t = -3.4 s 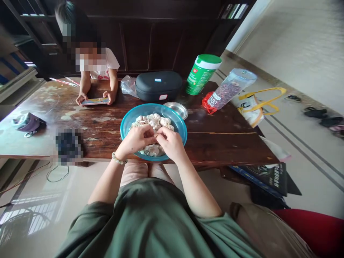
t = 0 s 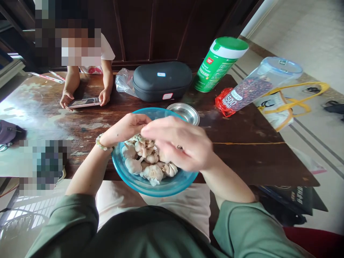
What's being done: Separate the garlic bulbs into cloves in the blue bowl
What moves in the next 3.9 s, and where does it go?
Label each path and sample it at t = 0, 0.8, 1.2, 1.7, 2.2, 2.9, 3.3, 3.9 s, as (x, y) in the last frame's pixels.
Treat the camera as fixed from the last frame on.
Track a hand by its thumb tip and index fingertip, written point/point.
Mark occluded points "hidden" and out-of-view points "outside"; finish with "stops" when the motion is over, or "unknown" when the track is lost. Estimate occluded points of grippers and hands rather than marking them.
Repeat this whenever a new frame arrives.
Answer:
small garlic clove: hidden (153, 124) (156, 127) (156, 128) (156, 125) (155, 130) (154, 128) (156, 133)
left hand: (154, 128)/(153, 130) (156, 130)/(153, 130) (157, 134)/(156, 128) (156, 131)/(155, 129) (156, 130)/(155, 128) (157, 136)/(154, 133) (156, 134)/(152, 132) (156, 138)/(155, 137)
right hand: (163, 145)/(145, 143) (159, 125)/(153, 126) (162, 124)/(160, 128) (161, 128)/(160, 131) (160, 128)/(158, 129) (159, 128)/(158, 133) (158, 128)/(157, 132) (161, 133)/(161, 137)

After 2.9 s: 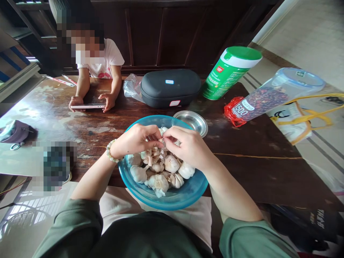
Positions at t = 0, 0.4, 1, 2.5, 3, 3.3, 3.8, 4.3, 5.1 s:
left hand: (164, 146)/(161, 143) (164, 144)/(159, 141) (163, 148)/(162, 147) (164, 147)/(160, 141) (163, 137)/(161, 134) (162, 135)/(162, 134) (162, 133)/(161, 135) (163, 135)/(160, 138) (164, 137)/(162, 140)

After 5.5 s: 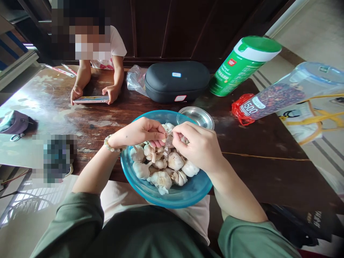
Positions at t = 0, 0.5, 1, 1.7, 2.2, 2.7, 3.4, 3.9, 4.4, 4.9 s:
left hand: (169, 138)/(167, 140) (169, 132)/(166, 134) (169, 134)/(167, 137) (171, 137)/(167, 139) (169, 138)/(166, 140) (169, 138)/(166, 140) (166, 138)/(166, 137) (166, 136)/(167, 128) (167, 136)/(168, 133) (167, 138)/(167, 135)
right hand: (180, 131)/(176, 139) (171, 137)/(169, 132) (173, 133)/(171, 138) (179, 131)/(176, 137) (181, 130)/(180, 136) (180, 129)/(178, 133) (172, 135)/(166, 132) (168, 138)/(164, 137) (171, 136)/(167, 141) (171, 137)/(169, 142)

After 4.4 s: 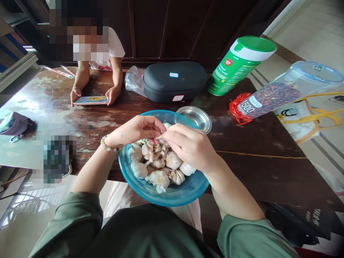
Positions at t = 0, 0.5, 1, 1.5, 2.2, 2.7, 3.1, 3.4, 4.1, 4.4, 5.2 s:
small garlic clove: (159, 136) (162, 137) (162, 133) (161, 130) (158, 124) (162, 129) (163, 131) stops
left hand: (163, 135)/(165, 132) (164, 137)/(164, 135) (162, 130)/(163, 127) (162, 130)/(163, 126) (161, 123)/(161, 120) (164, 134)/(165, 124) (165, 137)/(165, 128) (165, 139)/(168, 130) (165, 141)/(164, 137) (163, 138)/(161, 133) (165, 138)/(162, 133)
right hand: (167, 136)/(164, 141) (168, 137)/(165, 141) (167, 139)/(165, 143) (166, 140)/(164, 144) (165, 143)/(164, 149) (171, 132)/(168, 134) (170, 133)/(167, 136) (171, 133)/(168, 137) (171, 135)/(168, 139) (169, 138)/(167, 142) (169, 135)/(165, 134)

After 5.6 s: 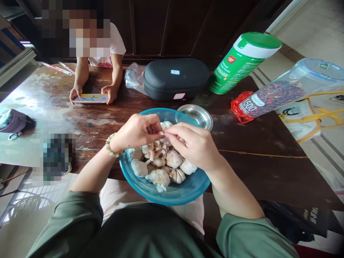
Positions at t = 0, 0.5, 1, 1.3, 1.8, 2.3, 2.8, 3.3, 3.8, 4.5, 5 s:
small garlic clove: (162, 133) (161, 136) (161, 136) (161, 137) (162, 135) (162, 135) (162, 133) (164, 129) (165, 130) (158, 122) (162, 135)
left hand: (164, 137)/(159, 133) (162, 140)/(157, 137) (163, 140)/(158, 137) (162, 142)/(157, 138) (164, 140)/(159, 136) (165, 139)/(159, 136) (167, 140)/(160, 132) (167, 138)/(162, 129) (167, 138)/(165, 131) (164, 128)/(157, 120) (168, 147)/(160, 136)
right hand: (169, 134)/(165, 135) (169, 136)/(163, 139) (168, 137)/(163, 139) (167, 137)/(162, 139) (169, 135)/(165, 138) (170, 136)/(168, 140) (176, 130)/(175, 136) (171, 134)/(170, 130) (173, 133)/(169, 131) (171, 135)/(165, 133) (169, 135)/(164, 138)

